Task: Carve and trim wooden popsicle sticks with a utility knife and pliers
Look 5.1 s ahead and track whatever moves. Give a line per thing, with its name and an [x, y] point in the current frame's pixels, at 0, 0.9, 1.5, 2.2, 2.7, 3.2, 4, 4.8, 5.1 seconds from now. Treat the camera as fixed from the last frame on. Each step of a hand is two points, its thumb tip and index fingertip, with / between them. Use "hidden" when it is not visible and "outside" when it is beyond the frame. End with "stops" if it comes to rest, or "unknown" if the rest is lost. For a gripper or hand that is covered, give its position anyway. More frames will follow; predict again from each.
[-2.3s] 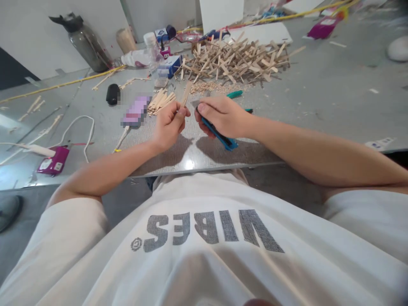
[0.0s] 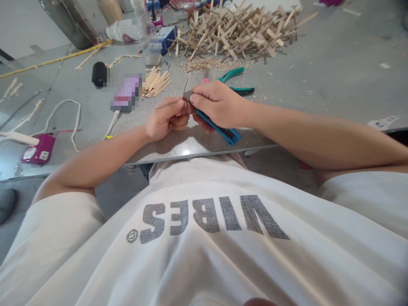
blue utility knife: [214, 122] [216, 119] [215, 121] [216, 119] [215, 117] [217, 117] [224, 122] stops
left hand: [190, 98]/[175, 116] [188, 95]/[179, 112] [189, 96]/[182, 114] [189, 92]/[181, 112] [188, 93]/[181, 113] [189, 94]/[181, 112] [184, 104]/[183, 118] stops

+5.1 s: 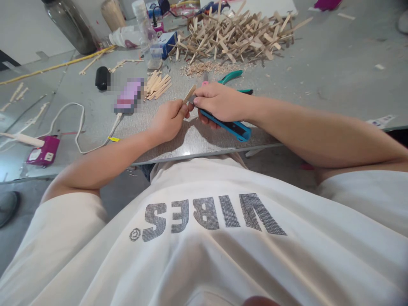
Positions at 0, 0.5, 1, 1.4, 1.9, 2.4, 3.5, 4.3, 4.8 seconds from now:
blue utility knife: [223, 122] [222, 115] [214, 121] [213, 123] [234, 110] [227, 115] stops
green-handled pliers: [226, 82] [226, 82] [226, 82] [226, 82] [221, 83] [218, 84] [204, 79] [199, 84] [199, 87]
wooden popsicle stick: [189, 95] [175, 86] [180, 91] [182, 92] [176, 83] [178, 81] [176, 83] [174, 87] [175, 91]
left hand: [185, 106]/[185, 118] [184, 104]/[169, 110] [187, 124]/[169, 113] [190, 125]/[173, 111] [186, 86]/[175, 109] [180, 93]/[178, 103] [177, 91]/[179, 99] [174, 98]/[174, 109] [174, 99]/[172, 113]
right hand: [189, 103]/[192, 113] [184, 94]/[194, 102] [189, 101]/[194, 107] [188, 102]/[195, 108] [201, 87]/[208, 89] [215, 98]/[221, 85] [196, 88]/[199, 73] [198, 86]/[187, 74] [195, 86]/[185, 79]

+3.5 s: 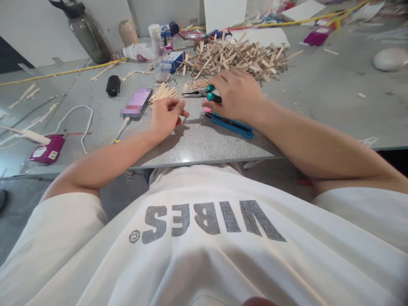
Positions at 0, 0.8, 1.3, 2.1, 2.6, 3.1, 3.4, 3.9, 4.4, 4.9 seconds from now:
left hand: [182, 101]/[185, 108] [180, 107]/[179, 117] [180, 108]/[177, 120] [181, 103]/[184, 109] [181, 104]/[184, 110] [176, 101]/[180, 106] [176, 102]/[181, 107] [177, 102]/[178, 108] [176, 104]/[177, 110] [180, 94]/[175, 103]
right hand: [201, 100]/[204, 87] [203, 98]/[193, 87] [201, 98]/[191, 92] [197, 100]/[198, 88] [197, 99]/[195, 95] [199, 101]/[203, 96] [197, 97]/[195, 89] [199, 98]/[198, 87] [205, 90]/[194, 88] [209, 84]/[199, 76]

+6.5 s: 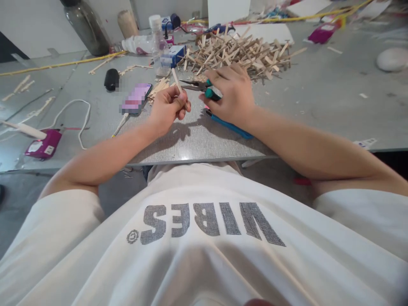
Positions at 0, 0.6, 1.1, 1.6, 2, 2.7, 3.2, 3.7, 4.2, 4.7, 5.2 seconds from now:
green-handled pliers: [209, 89] [208, 95] [208, 99] [212, 95] [214, 91] [213, 86] [209, 91] [211, 90] [214, 88] [213, 89] [209, 94]
wooden popsicle stick: [178, 84] [179, 85] [183, 97] [190, 91] [191, 73] [189, 74] [183, 78] [182, 78] [188, 77] [190, 73] [192, 69]
left hand: [190, 91]/[183, 100] [189, 94]/[182, 106] [177, 79]/[174, 89] [175, 85]/[173, 93] [178, 84]/[180, 98] [177, 87]/[178, 99] [180, 96]/[179, 106] [177, 91]/[176, 99] [180, 88]/[177, 98] [181, 90]/[182, 101] [186, 87]/[184, 105]
right hand: [199, 96]/[198, 76] [195, 102]/[197, 93] [198, 111]/[208, 106] [197, 107]/[205, 101] [201, 103]/[207, 97] [202, 95]/[200, 87] [199, 99]/[201, 91] unknown

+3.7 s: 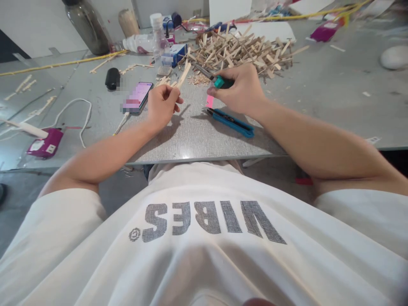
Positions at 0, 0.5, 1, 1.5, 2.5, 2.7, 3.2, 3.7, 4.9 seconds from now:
green-handled pliers: [212, 88] [215, 86] [214, 87] [210, 93] [211, 110] [211, 109] [213, 99] hidden [216, 91]
wooden popsicle stick: [183, 76] [188, 76] [190, 71] [193, 67] [185, 107] [187, 109] [191, 94] [190, 92] [191, 85]
left hand: [177, 90]/[177, 98] [181, 87]/[178, 97] [182, 89]/[183, 100] [187, 86]/[185, 103] [187, 77]/[177, 92] [187, 82]/[178, 98] [180, 82]/[174, 94] [180, 82]/[173, 98] [177, 81]/[174, 97]

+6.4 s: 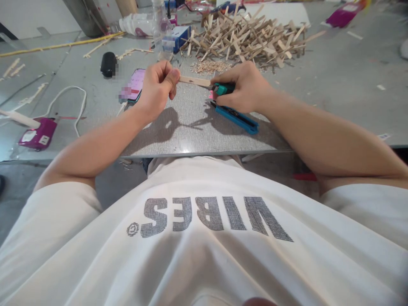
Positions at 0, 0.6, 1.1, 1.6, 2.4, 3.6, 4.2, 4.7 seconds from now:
green-handled pliers: [220, 88] [222, 87] [222, 81] [223, 75] [216, 86] [214, 88] [213, 95] [214, 93]
wooden popsicle stick: [194, 81] [193, 82] [196, 58] [194, 60] [196, 68] [191, 69] [191, 91] [195, 90]
left hand: [187, 69]/[168, 86] [184, 63]/[169, 84] [190, 76]/[185, 97] [192, 78]/[187, 96] [204, 87]/[193, 108] [208, 83]/[200, 107] [182, 55]/[173, 84] [179, 52]/[174, 85]
right hand: [214, 99]/[211, 94] [220, 100]/[223, 95] unknown

